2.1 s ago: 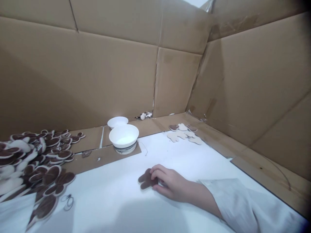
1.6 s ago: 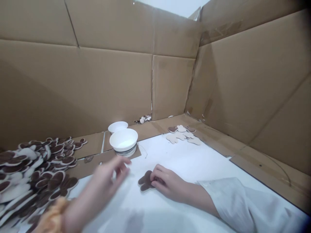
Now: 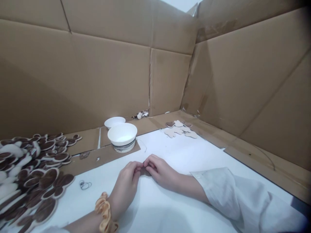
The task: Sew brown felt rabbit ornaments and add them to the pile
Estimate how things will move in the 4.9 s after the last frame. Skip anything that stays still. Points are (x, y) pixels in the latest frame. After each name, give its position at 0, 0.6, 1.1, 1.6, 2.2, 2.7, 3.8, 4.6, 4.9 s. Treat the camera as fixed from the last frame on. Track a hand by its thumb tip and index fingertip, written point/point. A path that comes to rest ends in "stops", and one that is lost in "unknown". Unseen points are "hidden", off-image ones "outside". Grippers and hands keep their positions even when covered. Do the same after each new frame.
brown felt rabbit ornament: (145, 170) (144, 171) (141, 170) (142, 170) (142, 170) (143, 170) (145, 170) (151, 168) (153, 167)
left hand: (138, 171)/(144, 169) (139, 173)/(144, 169) (137, 174)/(143, 168) (141, 171)/(144, 167) (140, 171)/(144, 168) (139, 171)/(144, 168) (142, 169)/(146, 166) (146, 169)/(149, 171) (148, 167)/(149, 173)
right hand: (150, 168)/(147, 169) (150, 169)/(143, 172) (146, 167)/(144, 175) (145, 168)/(144, 176) (145, 168)/(143, 176) (146, 169)/(144, 177) (148, 168)/(147, 175) (158, 164)/(158, 172) (160, 164)/(160, 172)

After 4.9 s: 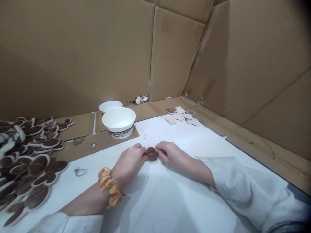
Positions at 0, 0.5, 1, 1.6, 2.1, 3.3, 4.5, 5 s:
brown felt rabbit ornament: (151, 154) (148, 154) (145, 155) (150, 154) (144, 155) (153, 153) (154, 150) (152, 152)
left hand: (146, 154)/(148, 159) (145, 156)/(149, 155) (146, 156)/(148, 159) (144, 157)/(145, 163) (146, 158)/(147, 160) (144, 152)/(146, 159) (147, 151)/(148, 152) (147, 152)/(148, 154)
right hand: (159, 151)/(158, 158) (153, 151)/(149, 159) (148, 154)/(145, 160) (157, 153)/(152, 160) (149, 155)/(144, 160) (160, 149)/(159, 155) (152, 158)/(150, 148) (151, 156)/(151, 152)

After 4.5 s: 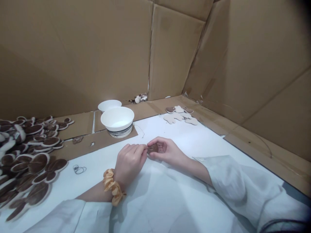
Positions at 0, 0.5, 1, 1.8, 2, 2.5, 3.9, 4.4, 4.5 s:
brown felt rabbit ornament: (152, 149) (150, 150) (149, 150) (147, 149) (147, 150) (145, 153) (149, 149) stops
left hand: (145, 150)/(146, 151) (145, 151)/(146, 153) (149, 151)/(150, 148) (143, 148)/(145, 145) (145, 151)/(147, 147) (143, 154)/(145, 154) stops
right hand: (150, 156)/(148, 147) (149, 155)/(149, 151) (151, 153)/(151, 151) (154, 149)/(149, 149) (151, 151)/(146, 152) (149, 151)/(145, 154) (157, 150)/(151, 153) (159, 147)/(158, 153) (159, 146)/(158, 151)

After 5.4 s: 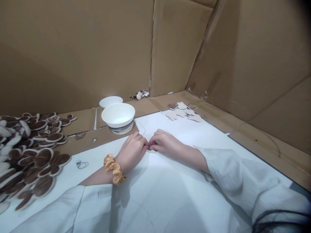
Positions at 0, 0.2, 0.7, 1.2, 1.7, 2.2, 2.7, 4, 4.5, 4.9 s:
short thin thread: (144, 129) (144, 129) (144, 129) (144, 129) (144, 129) (144, 129) (144, 129) hidden (142, 145) (135, 156)
left hand: (147, 145)/(147, 149) (147, 144)/(147, 148) (147, 145)/(146, 149) (147, 145)/(145, 148) (137, 134)/(135, 137) (131, 137)/(131, 141) (125, 137)/(125, 141) (146, 131)/(146, 130) (140, 137)/(139, 139) (135, 149)/(133, 145)
right hand: (151, 147)/(149, 148) (150, 148)/(150, 149) (151, 148)/(150, 148) (151, 148)/(149, 148) (151, 146)/(149, 150) (150, 145)/(148, 151) (150, 145)/(144, 147) (155, 149)/(155, 153) (157, 148)/(157, 154) (157, 150)/(154, 154)

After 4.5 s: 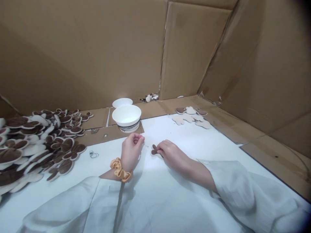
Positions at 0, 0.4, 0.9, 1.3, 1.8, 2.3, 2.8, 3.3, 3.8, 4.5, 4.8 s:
brown felt rabbit ornament: (156, 150) (156, 150) (151, 151) (145, 145) (140, 142) (133, 148) (135, 148) (141, 155) stops
short thin thread: (145, 144) (138, 154) (133, 156) (133, 157) (133, 156) hidden hidden hidden hidden hidden hidden
left hand: (144, 137)/(143, 139) (138, 147)/(137, 144) (130, 149)/(133, 150) (131, 150)/(132, 152) (132, 147)/(134, 148) (132, 148)/(134, 152) (133, 150)/(136, 152) (133, 152)/(134, 147) (140, 158)/(142, 155) stops
right hand: (159, 149)/(158, 155) (159, 151)/(155, 155) (152, 149)/(149, 152) (144, 145)/(143, 147) (139, 142)/(138, 143) (134, 147)/(130, 147) (137, 147)/(132, 149) (144, 156)/(140, 157) (145, 156)/(140, 161) (146, 156)/(144, 162) (144, 158)/(141, 163)

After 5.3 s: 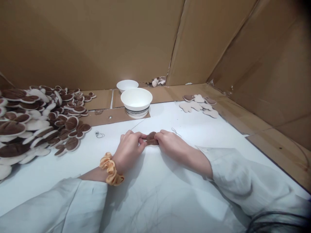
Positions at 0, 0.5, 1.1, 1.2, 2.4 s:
brown felt rabbit ornament: (151, 139) (153, 138) (154, 137) (155, 136) (158, 137)
left hand: (144, 141)/(148, 138) (151, 140)/(150, 141) (151, 136)/(150, 140) (152, 137)/(150, 140) (152, 139)/(153, 138)
right hand: (156, 140)/(151, 141) (160, 139)/(157, 145) (160, 135)/(156, 133) (157, 139)/(153, 133) (157, 147)/(156, 135)

